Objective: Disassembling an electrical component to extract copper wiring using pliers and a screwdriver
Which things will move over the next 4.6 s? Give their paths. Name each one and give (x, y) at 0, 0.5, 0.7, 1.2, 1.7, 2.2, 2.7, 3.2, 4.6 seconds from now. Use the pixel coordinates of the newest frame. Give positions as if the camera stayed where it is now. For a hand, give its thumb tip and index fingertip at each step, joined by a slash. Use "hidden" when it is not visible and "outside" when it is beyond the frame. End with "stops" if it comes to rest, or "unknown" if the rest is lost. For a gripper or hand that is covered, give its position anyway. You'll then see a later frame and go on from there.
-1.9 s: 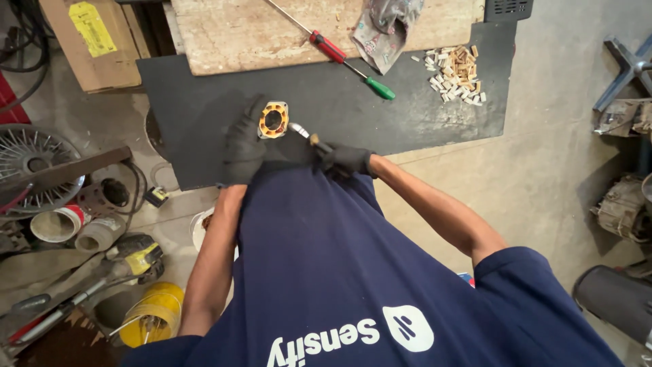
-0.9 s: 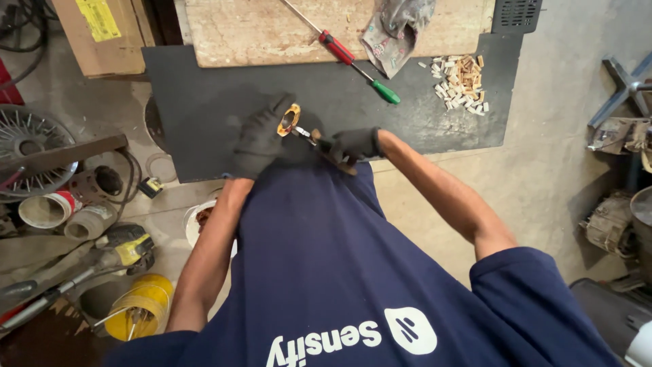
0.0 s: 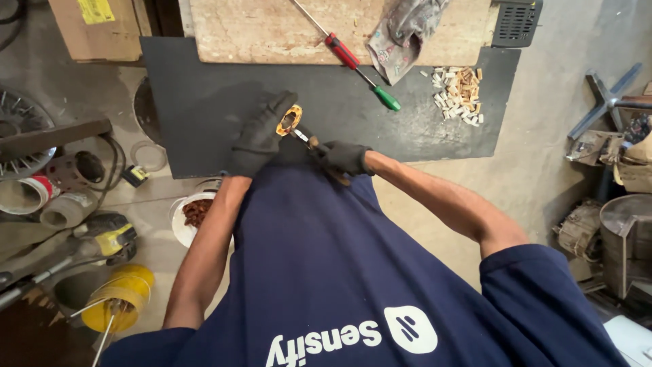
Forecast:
small motor stator with copper windings: (289, 120) (290, 125) (289, 127) (288, 129) (289, 133) (293, 131) (290, 130) stops
left hand: (290, 126)/(297, 97) (281, 147)/(296, 105) (288, 149)/(289, 109) (291, 150)/(285, 115) (295, 150)/(284, 125) (285, 115)/(285, 121) (279, 115)/(282, 126) (278, 117)/(276, 121) (278, 114)/(278, 117)
right hand: (319, 164)/(317, 159) (313, 169)/(321, 166) (314, 166)/(324, 162) (319, 165)/(321, 144) (322, 158)/(323, 145) (312, 156)/(317, 139) (308, 152)/(320, 139) (312, 157)/(321, 141) (317, 159)/(314, 140)

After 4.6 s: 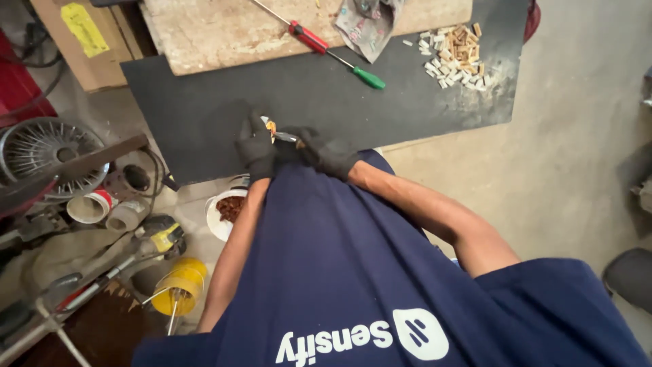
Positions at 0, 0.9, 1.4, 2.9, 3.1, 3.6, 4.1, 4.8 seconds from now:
small motor stator with copper windings: (269, 129) (272, 136) (273, 140) (271, 130) (271, 131) (262, 139) (262, 147) (266, 144)
diagonal cutting pliers: (298, 141) (303, 145) (306, 146) (302, 139) (304, 139) (311, 139) (325, 117) (317, 137)
left hand: (255, 114)/(258, 116) (266, 117)/(263, 125) (275, 127)/(263, 121) (271, 118)/(263, 121) (274, 121)/(262, 119) (249, 113)/(252, 121) (259, 128)/(254, 127) (264, 122)/(259, 124)
right hand: (301, 152)/(298, 133) (303, 152)/(307, 124) (302, 146)/(315, 130) (306, 152)/(300, 126) (307, 150)/(299, 124) (312, 148)/(307, 118) (325, 134)/(338, 104) (318, 161)/(322, 158)

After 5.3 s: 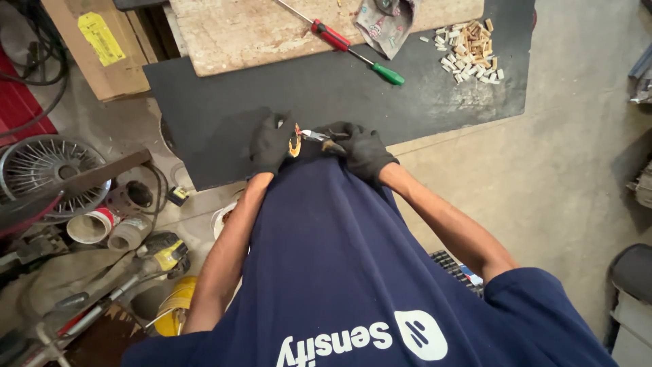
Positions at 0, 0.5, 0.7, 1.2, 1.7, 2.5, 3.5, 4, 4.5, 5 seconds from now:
small motor stator with copper windings: (293, 140) (294, 140) (295, 142) (288, 140) (293, 126) (292, 134) (288, 123) (285, 116) (282, 111) (290, 105)
diagonal cutting pliers: (326, 139) (325, 138) (323, 140) (321, 144) (321, 142) (320, 144) (345, 121) (326, 135) (316, 127) (319, 122)
left hand: (297, 115)/(294, 122) (293, 115)/(289, 119) (294, 114)/(290, 121) (297, 116)/(292, 117) (301, 115)/(295, 118) (293, 108)/(289, 118) (269, 92)/(273, 99) (273, 96)/(278, 95) (262, 82)/(273, 92) (270, 80)/(273, 92)
right hand: (332, 153)/(328, 145) (332, 154)/(330, 146) (327, 154)/(331, 145) (325, 150)/(327, 139) (328, 159)/(323, 138) (326, 166)/(326, 149) (342, 149)/(344, 125) (320, 161)/(317, 157) (307, 152)/(307, 159) (339, 141)/(307, 133)

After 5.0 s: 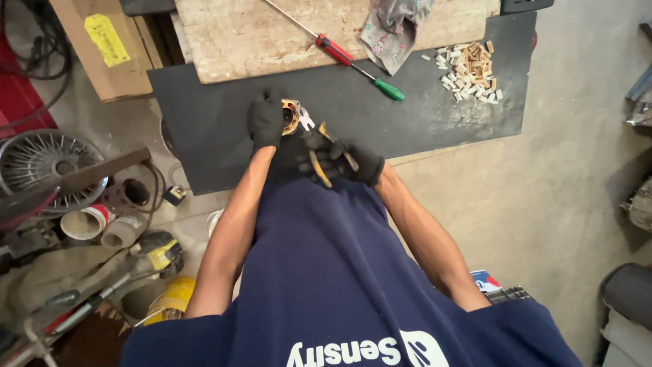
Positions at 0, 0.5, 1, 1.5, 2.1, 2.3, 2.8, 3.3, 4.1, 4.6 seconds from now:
diagonal cutting pliers: (316, 137) (307, 132) (305, 131) (305, 136) (302, 137) (300, 139) (303, 147) stops
left hand: (270, 91)/(273, 102) (268, 87)/(276, 105) (274, 87)/(278, 105) (277, 95)/(280, 112) (277, 95)/(280, 112) (274, 99)/(280, 113) (271, 101)/(284, 105) (290, 98)/(276, 97) (278, 85)/(282, 101) (282, 96)/(290, 99)
right hand: (335, 157)/(304, 147) (326, 153)/(297, 142) (329, 154)/(295, 143) (324, 159)/(300, 150) (315, 159)/(298, 157) (304, 156)/(290, 155) (303, 169)/(297, 172) (304, 170)/(296, 170) (314, 161)/(288, 154) (302, 163)/(288, 160)

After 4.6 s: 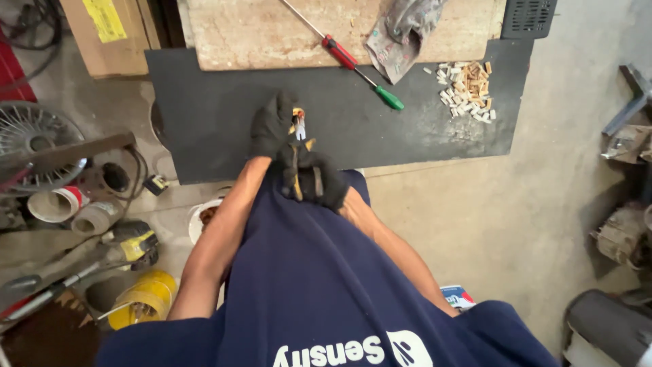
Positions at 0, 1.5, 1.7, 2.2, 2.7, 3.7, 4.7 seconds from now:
small motor stator with copper windings: (296, 119) (291, 116) (283, 115) (287, 115) (297, 125) stops
diagonal cutting pliers: (302, 146) (355, 123) stops
green-handled screwdriver: (378, 89) (378, 94) (378, 105) (344, 136) (323, 136) (307, 140) (312, 128)
left hand: (285, 94)/(292, 99) (288, 78)/(276, 91) (278, 82)/(268, 93) (295, 120)/(270, 90) (311, 142)/(287, 95) (314, 143)/(297, 98) (320, 134)/(287, 105)
right hand: (299, 163)/(284, 159) (378, 110)/(383, 86) (373, 110)/(377, 95) (339, 144)/(341, 124) (334, 146)/(327, 133) (311, 148)/(312, 138) (322, 137)/(323, 126)

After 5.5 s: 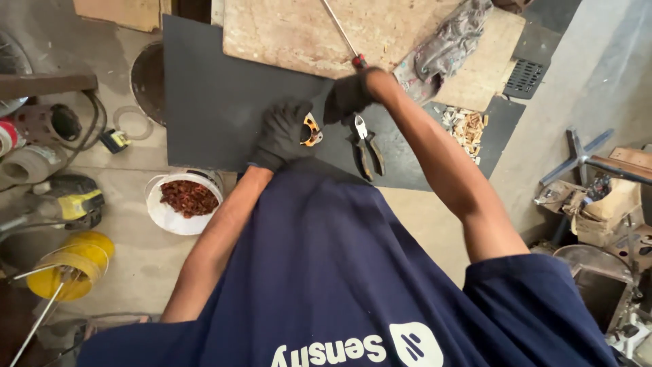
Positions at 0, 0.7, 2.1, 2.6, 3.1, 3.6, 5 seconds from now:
left hand: (321, 133)/(307, 98) (316, 144)/(308, 100) (317, 132)/(307, 97) (312, 134)/(308, 94) (313, 139)/(307, 95) (309, 140)/(304, 96) (304, 99)/(297, 109)
right hand: (334, 129)/(333, 126) (318, 159)/(317, 143) (313, 159)/(318, 149) (315, 160)/(320, 146) (323, 160)/(324, 145) (307, 162)/(313, 158) (315, 160)/(318, 144)

